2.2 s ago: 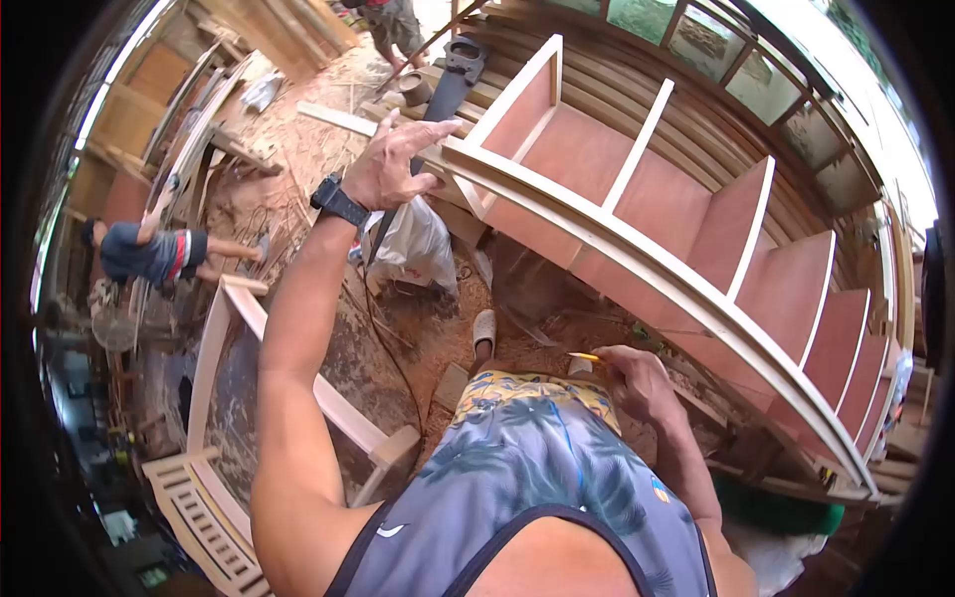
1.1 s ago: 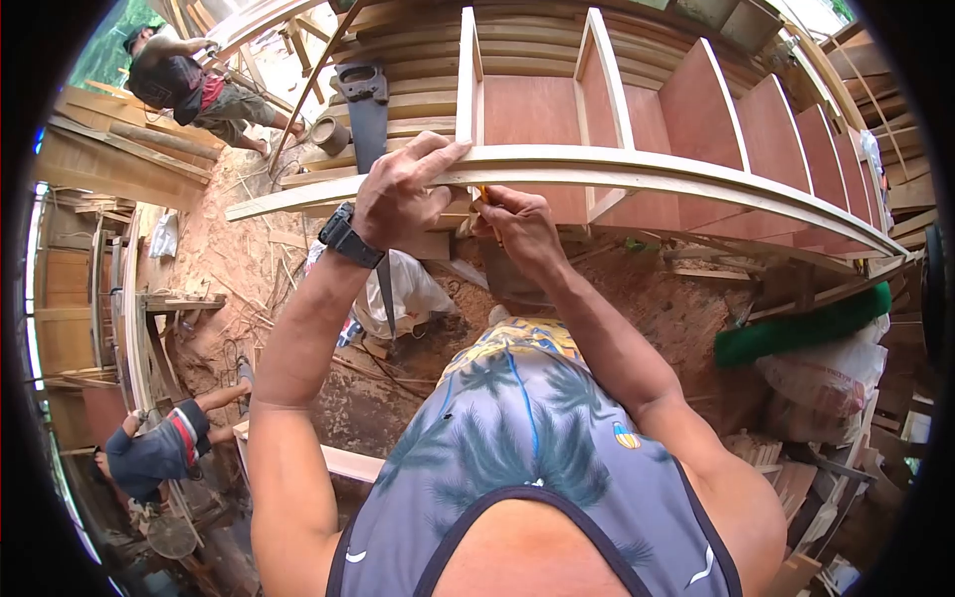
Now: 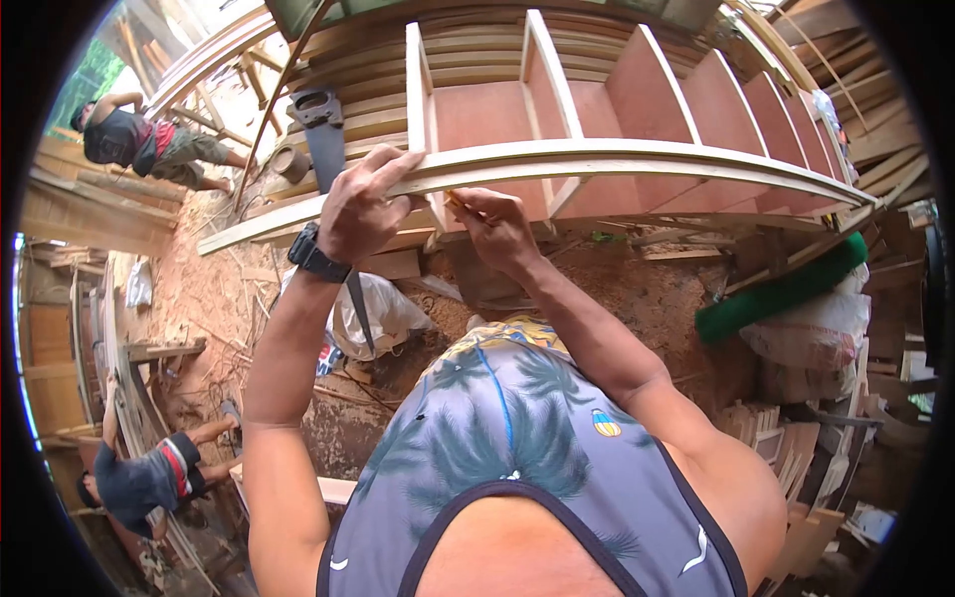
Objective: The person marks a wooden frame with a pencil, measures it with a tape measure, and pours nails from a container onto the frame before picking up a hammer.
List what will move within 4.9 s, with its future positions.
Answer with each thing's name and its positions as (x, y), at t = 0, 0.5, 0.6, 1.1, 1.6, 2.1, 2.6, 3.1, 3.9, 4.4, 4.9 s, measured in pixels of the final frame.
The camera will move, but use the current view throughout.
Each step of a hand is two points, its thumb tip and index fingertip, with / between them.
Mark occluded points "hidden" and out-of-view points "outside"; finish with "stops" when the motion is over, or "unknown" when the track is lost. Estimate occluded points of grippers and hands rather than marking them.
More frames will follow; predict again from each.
yellow pencil: (455, 200) (650, 185) (653, 156) (648, 150) (648, 150) (557, 210) (559, 207) (554, 197) (547, 195) (585, 231) (606, 214)
long thin wooden strip: (642, 149) (683, 149) (675, 151) (688, 152) (696, 153) (681, 148) (688, 150) (692, 154) (696, 154) stops
left hand: (411, 195)/(424, 153) (417, 196)/(427, 153) (415, 197)/(428, 153) (429, 196)/(428, 143) (577, 176)/(570, 132) (572, 177)/(567, 134) (574, 177)/(569, 137) (577, 178)/(570, 139) (573, 178)/(572, 139) (576, 175)/(578, 137) (576, 172)/(571, 134)
right hand: (454, 207)/(448, 193) (646, 202)/(639, 145) (669, 189)/(663, 127) (664, 174)/(650, 139) (662, 172)/(651, 138) (548, 221)/(533, 216) (551, 209)/(541, 198) (544, 202)/(536, 195) (538, 197)/(532, 182) (575, 242)/(572, 227) (602, 232)/(599, 212)

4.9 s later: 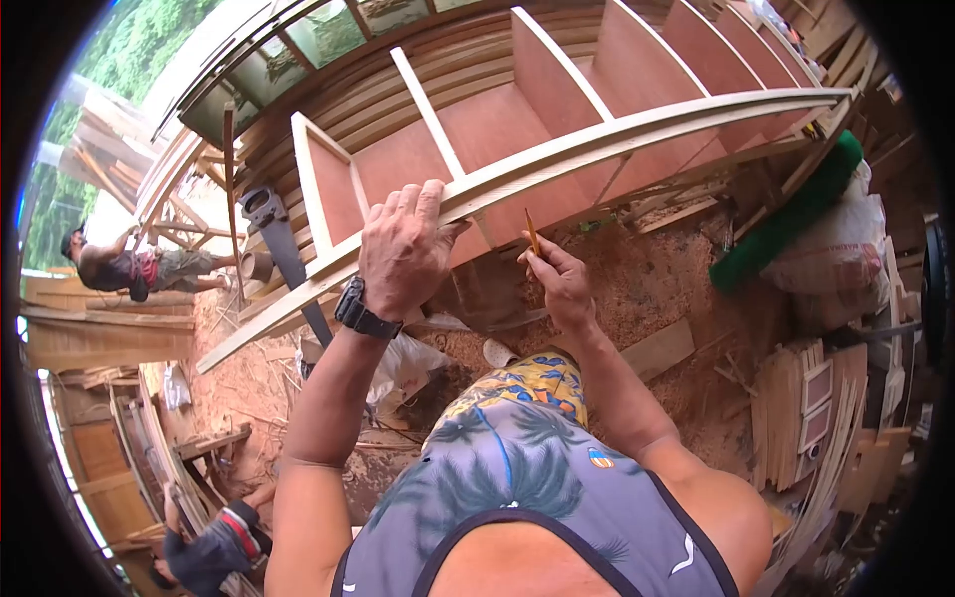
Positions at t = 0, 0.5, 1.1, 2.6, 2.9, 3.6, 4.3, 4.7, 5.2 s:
yellow pencil: (533, 234) (508, 220) (501, 213) (599, 175) (593, 173) (601, 176) (696, 125) (703, 133) (703, 124)
long thin wooden strip: (597, 134) (561, 146) (598, 134) (619, 130) (616, 132) (618, 133) (618, 129) (624, 127) (702, 111)
left hand: (459, 219)/(438, 182) (453, 225)/(432, 189) (461, 223)/(438, 187) (465, 221)/(445, 186) (466, 220)/(448, 188) (462, 223)/(446, 187) (462, 220)/(447, 183) (493, 212)/(476, 153) (686, 135)/(672, 88)
right hand: (532, 256)/(525, 234) (500, 233)/(497, 213) (497, 219)/(487, 203) (589, 186)/(592, 172) (587, 180)/(589, 165) (599, 180)/(598, 164) (715, 144)/(713, 95) (711, 125)/(709, 94) (716, 139)/(716, 97)

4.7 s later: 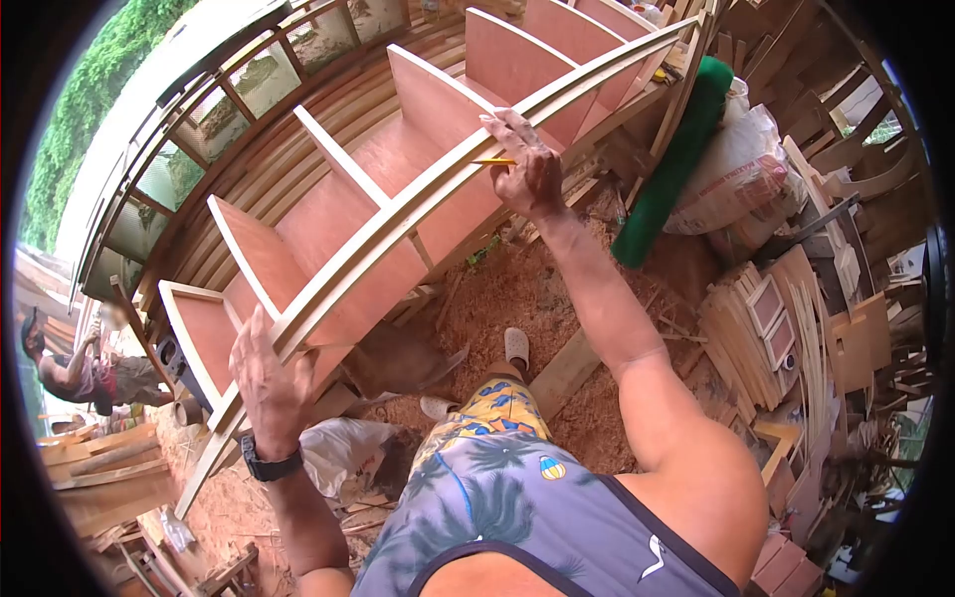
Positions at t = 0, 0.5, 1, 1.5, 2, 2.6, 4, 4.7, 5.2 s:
yellow pencil: (495, 161) (487, 155) (494, 187) (509, 171) (504, 167) (611, 178) (572, 124) (575, 113) (619, 102)
long thin wooden strip: (395, 207) (490, 136) (497, 127) (501, 126) (500, 126) (514, 115) (494, 131) (496, 131) (502, 128)
left hand: (305, 345)/(269, 305) (474, 174)/(445, 131) (483, 169)/(460, 146) (484, 168)/(464, 146) (485, 168)/(464, 146) (506, 162)/(463, 93) (587, 94)/(567, 82) (587, 94)/(571, 82) (590, 93)/(575, 77)
right hand: (503, 147)/(487, 116) (512, 160)/(496, 116) (490, 194)/(481, 196) (502, 186)/(489, 181) (498, 175)/(486, 172) (604, 187)/(597, 176) (570, 131)/(560, 132) (577, 121)/(565, 114) (616, 113)/(611, 106)

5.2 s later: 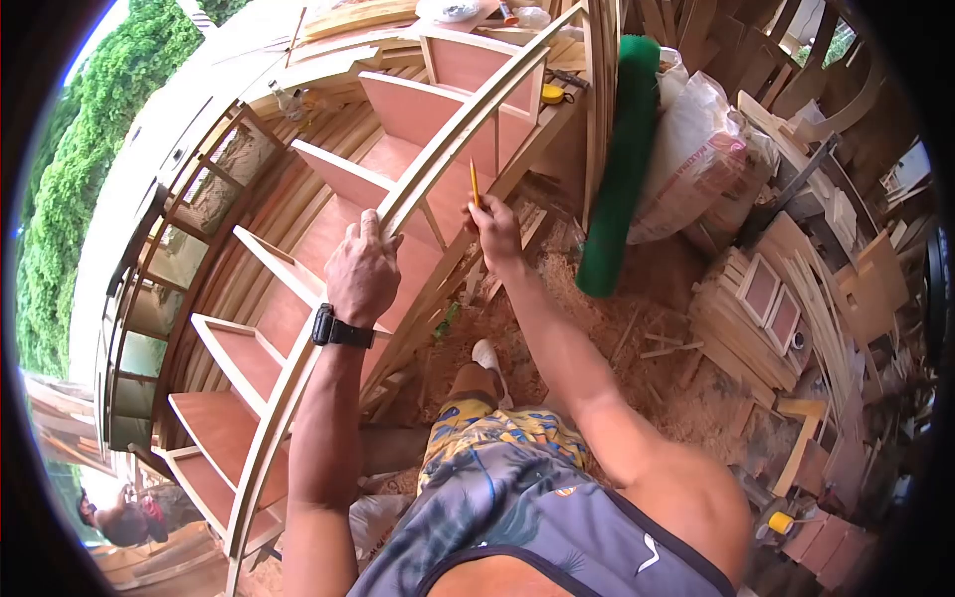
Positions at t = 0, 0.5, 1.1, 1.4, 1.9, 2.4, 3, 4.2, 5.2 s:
yellow pencil: (475, 185) (490, 144) (499, 146) (527, 111) (543, 89) (539, 89) (545, 96) (597, 178) (598, 111)
long thin wooden strip: (316, 325) (360, 250) (395, 213) (399, 203) (408, 198) (405, 199) (404, 207) (413, 160) (332, 136)
left hand: (394, 235)/(374, 221) (393, 238)/(372, 212) (391, 246)/(370, 210) (391, 240)/(371, 208) (390, 248)/(374, 207) (390, 246)/(372, 207) (389, 246)/(369, 207) (359, 211)/(365, 222) (259, 159)/(242, 132)
right hand: (473, 203)/(468, 194) (488, 157)/(483, 151) (498, 164)/(495, 156) (526, 123)/(524, 119) (539, 99)/(540, 92) (537, 92)/(536, 85) (544, 102)/(544, 94) (590, 195)/(588, 188) (587, 124)/(581, 120)

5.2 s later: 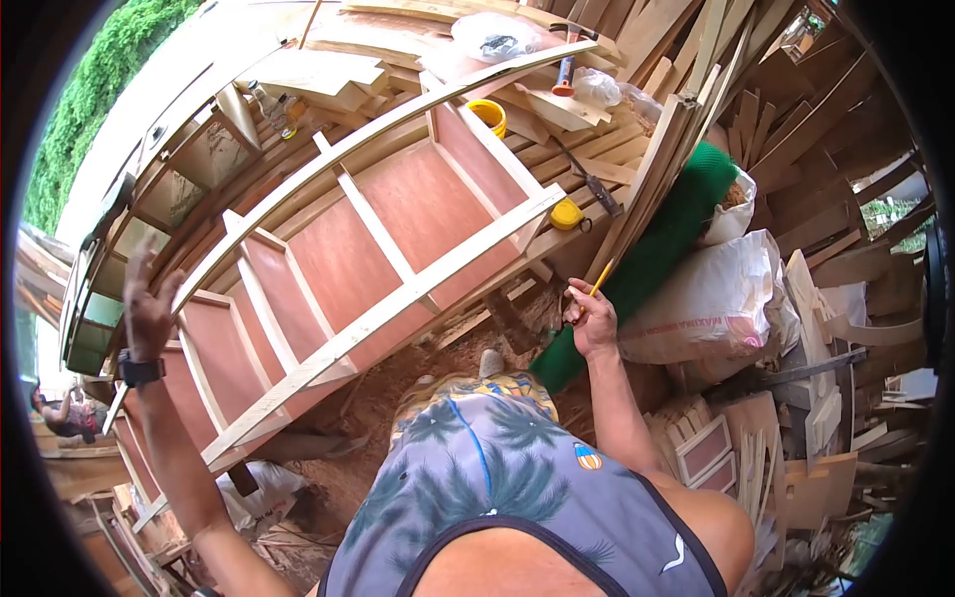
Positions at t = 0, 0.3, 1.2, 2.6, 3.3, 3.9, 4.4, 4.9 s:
yellow pencil: (600, 279) (594, 269) (568, 303) hidden (425, 3) (247, 217) (287, 281) (289, 270)
long thin wooden strip: (291, 184) (291, 184) (291, 184) (291, 184) (291, 184) (170, 316) (207, 409) (209, 447)
wooden shelf frame with plywood dividers: (284, 313) (284, 313) (284, 313) (284, 313) (294, 327) (243, 359) (239, 377) (228, 385)
yellow tape measure: (566, 215) (566, 215) (566, 215) (563, 189) (425, 50) hidden hidden hidden
right hand: (575, 292)/(573, 280) (570, 284)/(567, 273) (536, 301)/(526, 300) (557, 192)/(560, 176) (424, 38)/(407, 47) (262, 210)/(259, 203) (301, 292)/(299, 285) (309, 286)/(301, 277)

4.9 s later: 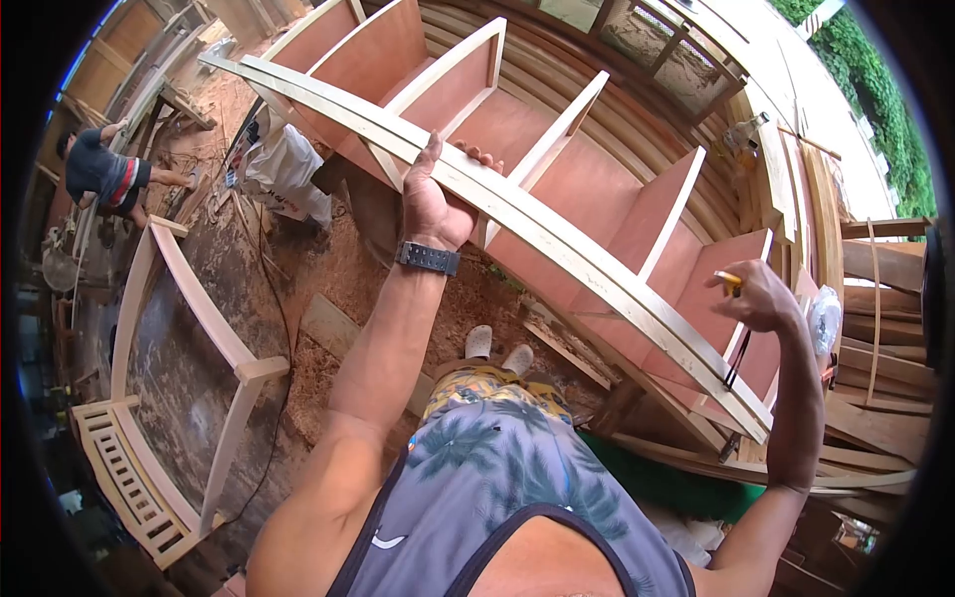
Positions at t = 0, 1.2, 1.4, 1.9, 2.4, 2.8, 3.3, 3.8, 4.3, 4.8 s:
yellow pencil: (727, 278) (765, 210) (772, 204) (744, 238) (705, 281) (662, 321) (621, 386) (474, 352) (528, 395) (581, 447)
long thin wooden strip: (477, 175) (489, 252) (478, 242) (465, 199) (397, 269) (351, 318) (300, 342) (240, 314) (237, 57) (385, 32)
wooden shelf frame with plywood dividers: (485, 149) (500, 175) (494, 169) (466, 141) (424, 174) (414, 233) (409, 196) (362, 159) (378, 202) (429, 189)
yellow tape measure: hidden (770, 268) (775, 262) (700, 144) (682, 237) (633, 360) (576, 386) (531, 404) (495, 417) (541, 460)
left hand: (430, 134)/(460, 143) (353, 142)/(377, 163) (332, 144)/(360, 161) (211, 132)/(234, 134) (174, 144)/(186, 156) (182, 108)/(189, 128) (145, 151)/(167, 168) (142, 180)/(168, 174) (210, 169)/(213, 200) (329, 29)/(274, 114)
right hand: (725, 307)/(716, 285) (748, 241)/(759, 242) (752, 233)/(761, 234) (689, 140)/(688, 128) (680, 240)/(680, 226) (645, 363)/(641, 351) (606, 391)/(605, 400) (460, 343)/(451, 359) (492, 401)/(489, 393) (557, 436)/(562, 429)

